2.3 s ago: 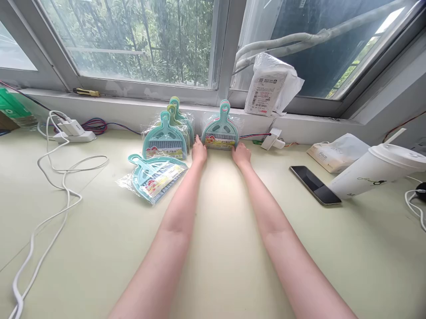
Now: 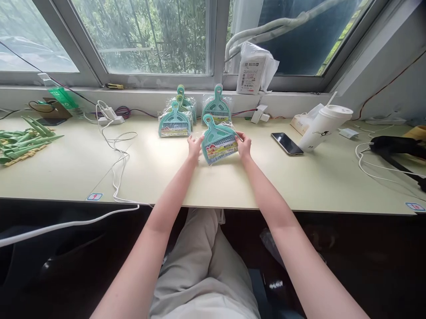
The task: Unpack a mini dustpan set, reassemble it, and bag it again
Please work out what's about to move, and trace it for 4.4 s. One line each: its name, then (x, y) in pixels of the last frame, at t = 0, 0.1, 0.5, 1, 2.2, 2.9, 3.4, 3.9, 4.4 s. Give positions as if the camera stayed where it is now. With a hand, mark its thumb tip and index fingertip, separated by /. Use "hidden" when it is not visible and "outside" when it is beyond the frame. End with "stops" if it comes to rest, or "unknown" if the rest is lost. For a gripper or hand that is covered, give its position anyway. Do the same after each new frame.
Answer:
teal mini dustpan: (219, 144) (218, 145) (211, 139) (208, 133) (224, 134) (212, 138) (215, 141) (218, 144) (217, 145)
teal mini brush: (218, 142) (217, 143) (209, 137) (206, 131) (222, 132) (211, 137) (215, 139) (220, 141) (222, 141)
colorful paper label card: (221, 149) (220, 150) (213, 145) (211, 139) (228, 139) (221, 146) (263, 145) (261, 141) (261, 141)
clear plastic bag: (219, 145) (218, 147) (209, 139) (205, 133) (167, 136) stops
left hand: (204, 136)/(197, 133) (207, 137)/(205, 135) (201, 136)/(200, 133) (195, 133)/(197, 131) (155, 137)/(132, 130) (201, 135)/(203, 135) unknown
right hand: (237, 136)/(234, 133) (236, 136)/(232, 132) (220, 142)/(216, 142) (220, 137)/(221, 143) (232, 139)/(236, 135) (223, 142)/(224, 146) (259, 138)/(250, 137) (218, 138)/(221, 137) (220, 137)/(227, 139)

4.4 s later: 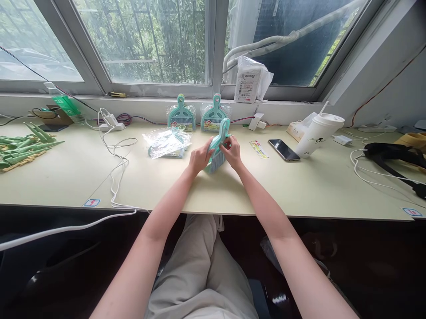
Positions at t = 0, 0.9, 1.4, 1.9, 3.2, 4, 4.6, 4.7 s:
teal mini dustpan: (215, 152) (210, 155) (213, 160) (213, 160) (231, 164) stops
teal mini brush: (220, 147) (248, 162) (247, 160) (248, 161) (231, 162) stops
left hand: (215, 150)/(213, 141) (196, 152)/(199, 151) (197, 149)/(198, 150) (199, 149)/(200, 152) (211, 158)/(217, 153) (208, 157)/(214, 159) stops
right hand: (218, 143)/(225, 145) (241, 154)/(245, 154) (244, 149)/(246, 149) (241, 155)/(247, 153) (223, 159)/(224, 157) (221, 159)/(223, 157) stops

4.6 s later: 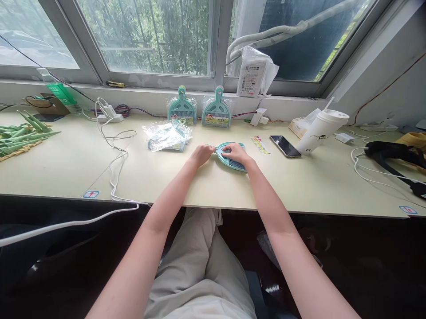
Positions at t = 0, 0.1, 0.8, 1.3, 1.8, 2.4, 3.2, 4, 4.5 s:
teal mini dustpan: (231, 158) (230, 158) (222, 148) (210, 141) (205, 141) (212, 142) (204, 137) (209, 136) (213, 137)
teal mini brush: (231, 157) (230, 157) (223, 147) (210, 141) (205, 141) (212, 143) (203, 136) (207, 135) (212, 135)
colorful paper label card: (260, 145) (260, 145) (260, 145) (245, 141) (237, 144) (235, 145) (211, 142) (214, 140) (219, 141)
left hand: (206, 152)/(213, 154) (207, 151)/(214, 154) (220, 148)/(218, 137) (203, 141)/(199, 137) (197, 138)/(196, 139) (206, 143)/(202, 138) (201, 139)/(197, 132) (205, 142)/(199, 131) (209, 144)/(205, 132)
right hand: (222, 154)/(221, 152) (221, 154)/(221, 152) (225, 138)/(223, 137) (240, 146)/(241, 144) (233, 149)/(228, 147) (238, 145)/(236, 144) (210, 147)/(204, 145) (221, 139)/(222, 135) (224, 138)/(222, 138)

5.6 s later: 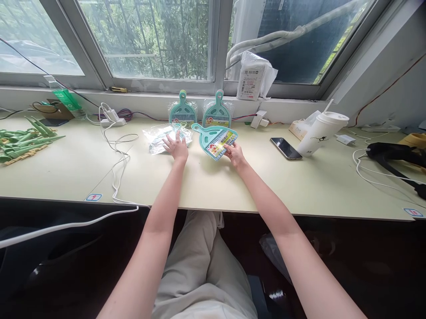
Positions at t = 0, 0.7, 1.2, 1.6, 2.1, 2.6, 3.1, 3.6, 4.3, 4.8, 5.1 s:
teal mini dustpan: (216, 141) (214, 145) (213, 145) (220, 143) (213, 145) (217, 139) (214, 137) (214, 137) (214, 137) (217, 135) (219, 131)
teal mini brush: (215, 139) (213, 143) (212, 144) (219, 142) (212, 145) (215, 138) (213, 136) (214, 136) (213, 136) (216, 134) (218, 130)
clear plastic bag: (167, 139) (180, 137) (178, 137) (183, 135) (192, 137) (203, 124) (205, 124) (205, 125) (209, 128) (214, 129) (218, 129)
left hand: (184, 140)/(180, 133) (191, 147)/(191, 141) (182, 143)/(183, 140) (183, 142)/(184, 135) (195, 143)/(197, 133) (202, 135)/(197, 125) (193, 130)/(194, 125) (196, 132)/(200, 127) (198, 134)/(204, 132) (207, 138)/(210, 134) (214, 141)/(217, 139)

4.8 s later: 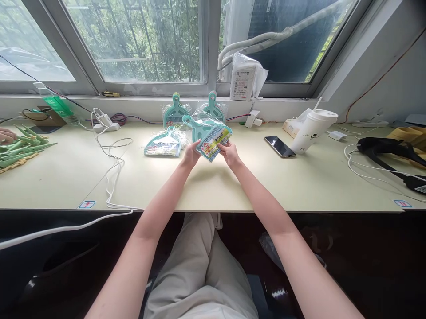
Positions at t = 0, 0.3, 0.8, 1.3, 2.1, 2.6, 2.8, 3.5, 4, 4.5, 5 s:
teal mini dustpan: (210, 136) (212, 133) (215, 128) (213, 129) (214, 129) (214, 129) (215, 129) (216, 129) (216, 132) (211, 138) (206, 136)
teal mini brush: (210, 136) (212, 132) (214, 127) (213, 128) (214, 128) (214, 128) (214, 129) (216, 128) (216, 132) (210, 136) (205, 134)
colorful paper label card: (216, 143) (218, 140) (221, 135) (219, 137) (220, 136) (220, 137) (220, 138) (221, 137) (221, 141) (213, 145) (209, 142)
clear plastic bag: (207, 131) (211, 131) (215, 130) (214, 132) (215, 133) (215, 133) (215, 133) (217, 133) (217, 136) (211, 140) (207, 138)
left hand: (201, 140)/(204, 136) (208, 143)/(211, 141) (220, 149)/(225, 145) (208, 140)/(213, 136) (209, 148)/(212, 139) (209, 147)/(213, 140) (209, 147)/(212, 139) (212, 145)/(211, 139) (211, 147)/(210, 140) (202, 147)/(205, 143) (197, 144)/(199, 141)
right hand: (215, 142)/(220, 140) (218, 140)/(222, 138) (222, 136)/(226, 133) (220, 137)/(224, 132) (221, 137)/(223, 132) (221, 138)/(224, 135) (220, 138)/(223, 135) (222, 137)/(225, 133) (225, 135)/(226, 136) (231, 134)/(228, 143) (226, 142)/(227, 134)

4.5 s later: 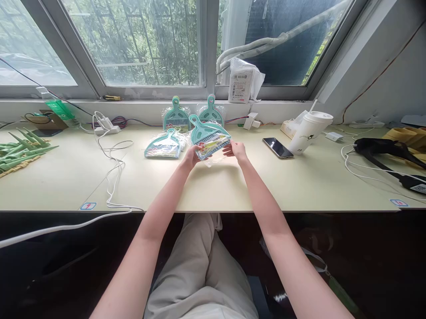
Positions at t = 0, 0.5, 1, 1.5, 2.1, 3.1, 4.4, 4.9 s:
right hand: (229, 136)/(226, 144) (224, 144)/(226, 135) (227, 139)/(225, 140) (228, 140)/(227, 140) (227, 142)/(227, 142) (219, 142)/(226, 140) (225, 141)/(226, 142) (230, 146)/(230, 145)

